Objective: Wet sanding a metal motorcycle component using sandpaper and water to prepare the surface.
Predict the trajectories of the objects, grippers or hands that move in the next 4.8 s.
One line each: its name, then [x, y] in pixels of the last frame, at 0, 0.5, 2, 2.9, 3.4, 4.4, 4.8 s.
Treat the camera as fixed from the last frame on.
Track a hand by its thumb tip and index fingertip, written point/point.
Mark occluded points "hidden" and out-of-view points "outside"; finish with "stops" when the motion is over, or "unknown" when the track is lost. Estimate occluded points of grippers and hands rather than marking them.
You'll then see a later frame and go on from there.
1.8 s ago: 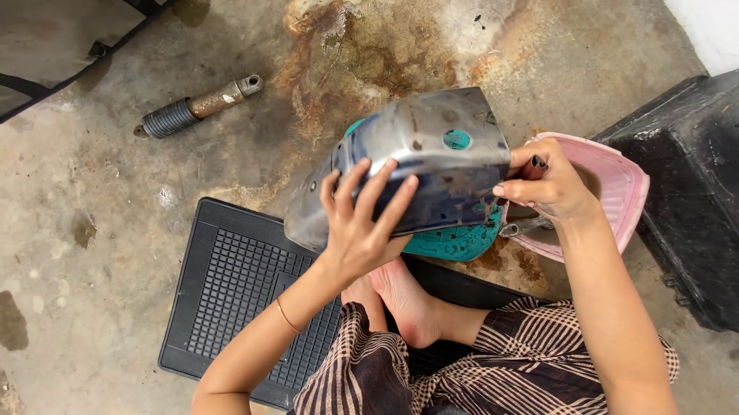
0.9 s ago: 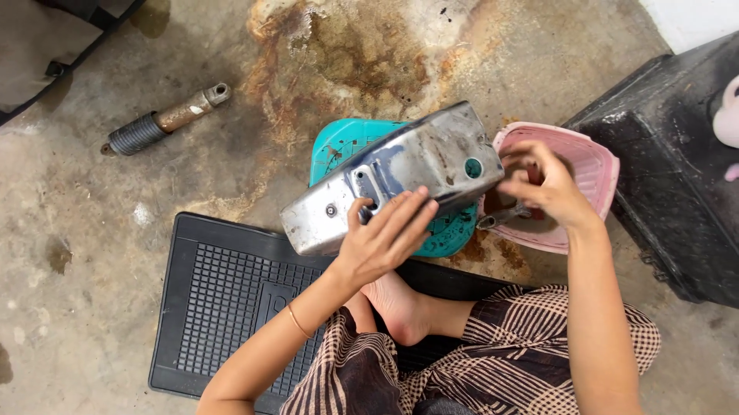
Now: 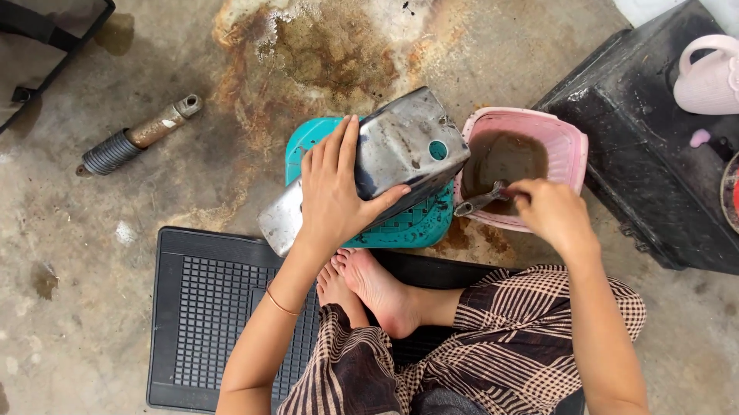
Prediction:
silver metal motorcycle fender: [369, 167] [365, 172] [359, 177] [361, 173] [362, 172] [342, 164] [345, 165]
folded reddish-brown sandpaper: [512, 193] [512, 190] [514, 171] [530, 191] [482, 172] [405, 175] [399, 174]
left hand: [407, 188]/[355, 118] [405, 202]/[354, 133] [403, 202]/[352, 135] [403, 200]/[351, 134] [408, 208]/[352, 133] [394, 196]/[348, 132] [395, 194]/[347, 133]
right hand: [523, 201]/[511, 190] [535, 199]/[517, 188] [523, 170]/[519, 168] [524, 171]/[517, 159] [474, 176]/[474, 164] [406, 169]/[410, 170] [400, 171]/[409, 176]

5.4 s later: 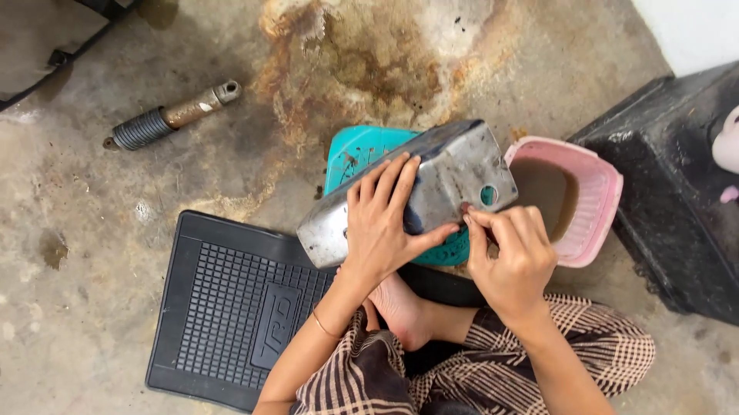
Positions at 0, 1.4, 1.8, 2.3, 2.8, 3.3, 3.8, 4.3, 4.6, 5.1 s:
silver metal motorcycle fender: [411, 190] [448, 206] [456, 208] stops
folded reddish-brown sandpaper: [468, 211] [516, 241] [516, 241] [520, 246] [520, 250] [520, 249] [517, 247] [519, 240] [521, 249] [519, 246]
left hand: [459, 226]/[419, 158] [462, 258]/[496, 173] [498, 254]/[491, 167] stops
right hand: [472, 211]/[474, 222] [522, 246]/[518, 244] [520, 238]/[521, 237] [519, 240]/[523, 241] [524, 247]/[528, 245] [523, 248]/[528, 245] [520, 243]/[524, 240] [521, 237]/[523, 235] [524, 246]/[525, 243] [525, 244]/[521, 241]

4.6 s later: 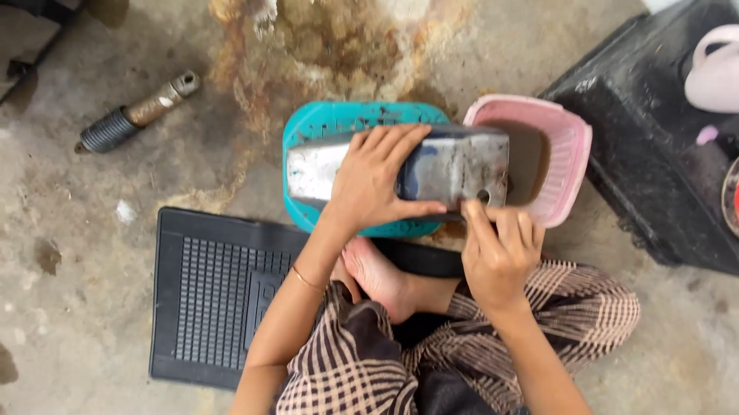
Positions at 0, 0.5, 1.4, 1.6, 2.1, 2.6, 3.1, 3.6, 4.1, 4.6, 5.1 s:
silver metal motorcycle fender: [400, 171] [401, 171] [402, 174] [402, 173] [402, 174] [404, 172] [396, 167] [387, 162] [387, 166] [378, 169] [346, 165]
folded reddish-brown sandpaper: [464, 206] [464, 204] [467, 203] [468, 206] [469, 206] [486, 184] [513, 199] [500, 193] [495, 195] [496, 200] [456, 199]
left hand: [447, 216]/[428, 128] [450, 214]/[431, 128] [449, 213]/[432, 129] [449, 215]/[432, 127] [450, 217]/[431, 128] [450, 215]/[431, 128] [429, 219]/[418, 123] [416, 212]/[400, 119] [275, 183]/[287, 185] [257, 179]/[274, 166] [230, 182]/[245, 174]
right hand: [466, 204]/[469, 200] [468, 201]/[465, 198] [468, 205]/[467, 200] [469, 210]/[468, 206] [470, 210]/[470, 205] [484, 180]/[485, 176] [522, 170]/[520, 165] [511, 163]/[509, 157] [503, 166]/[502, 161] [498, 173]/[499, 163] [457, 170]/[456, 163]

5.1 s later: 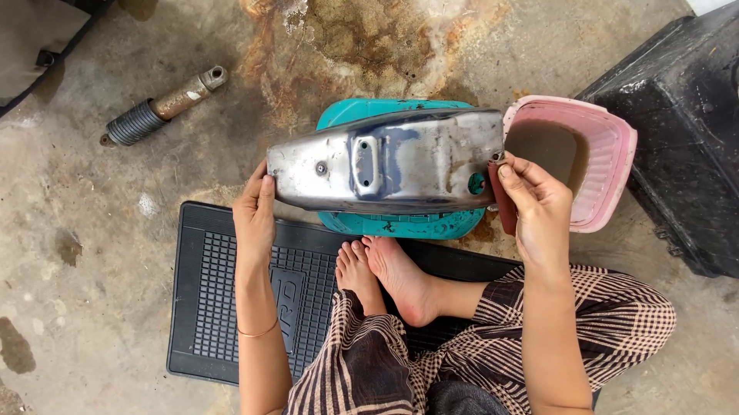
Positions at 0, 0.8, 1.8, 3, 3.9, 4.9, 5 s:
silver metal motorcycle fender: [388, 160] [382, 161] [377, 154] stops
folded reddish-brown sandpaper: [503, 197] [488, 179] [436, 183] [440, 189] [432, 176] [437, 189] [434, 182]
left hand: [268, 176]/[281, 168] [422, 190]/[392, 113] [426, 185]/[396, 108] [415, 168]/[394, 109] stops
right hand: [506, 167]/[503, 160] [497, 168]/[496, 163] [437, 174]/[441, 175] [451, 183]/[441, 184] [437, 166]/[433, 172] [444, 182]/[435, 181] [443, 173]/[434, 172]

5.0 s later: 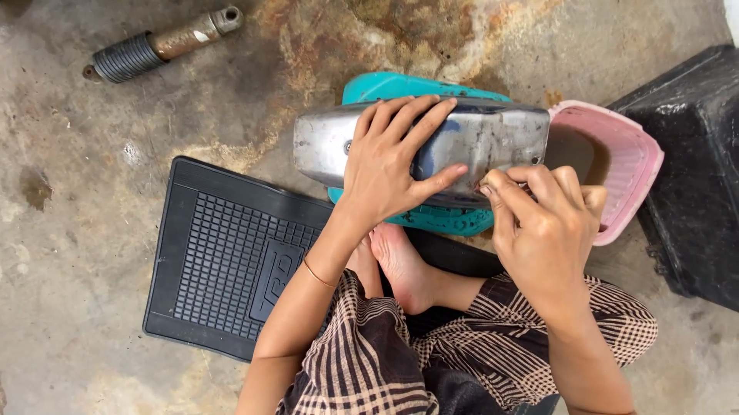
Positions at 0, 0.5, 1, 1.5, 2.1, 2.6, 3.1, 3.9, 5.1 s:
folded reddish-brown sandpaper: [482, 188] [485, 182] [486, 194] [589, 166] [584, 186] [566, 195] [510, 198] [485, 194] [488, 197]
right hand: [494, 180]/[485, 177] [490, 169]/[487, 176] [489, 186]/[487, 189] [597, 164]/[595, 161] [587, 184]/[586, 178] [573, 191]/[567, 189] [513, 192]/[519, 190] [491, 190]/[490, 194] [494, 191]/[494, 191]

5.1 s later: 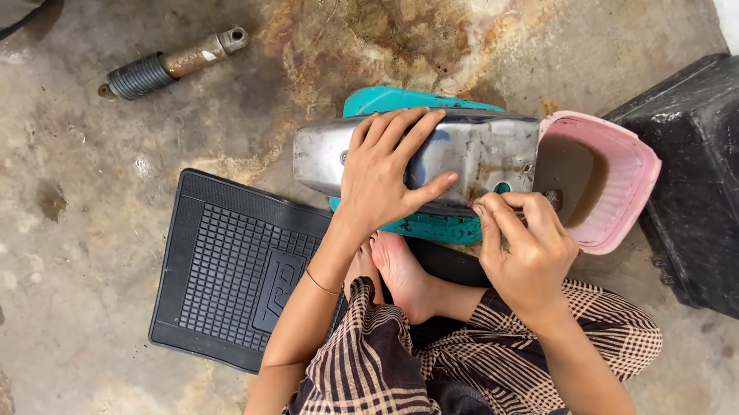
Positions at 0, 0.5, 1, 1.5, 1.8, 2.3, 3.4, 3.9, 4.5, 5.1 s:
folded reddish-brown sandpaper: [477, 206] [476, 205] [473, 193] [470, 190] [470, 190] [474, 199] [470, 201] [470, 198] [473, 177] [575, 202]
right hand: [483, 200]/[483, 200] [481, 196]/[482, 200] [479, 187]/[477, 190] [476, 183]/[476, 183] [477, 181]/[475, 185] [475, 190]/[476, 190] [476, 199]/[479, 204] [472, 193]/[477, 197] [479, 172]/[480, 178] [580, 206]/[580, 197]

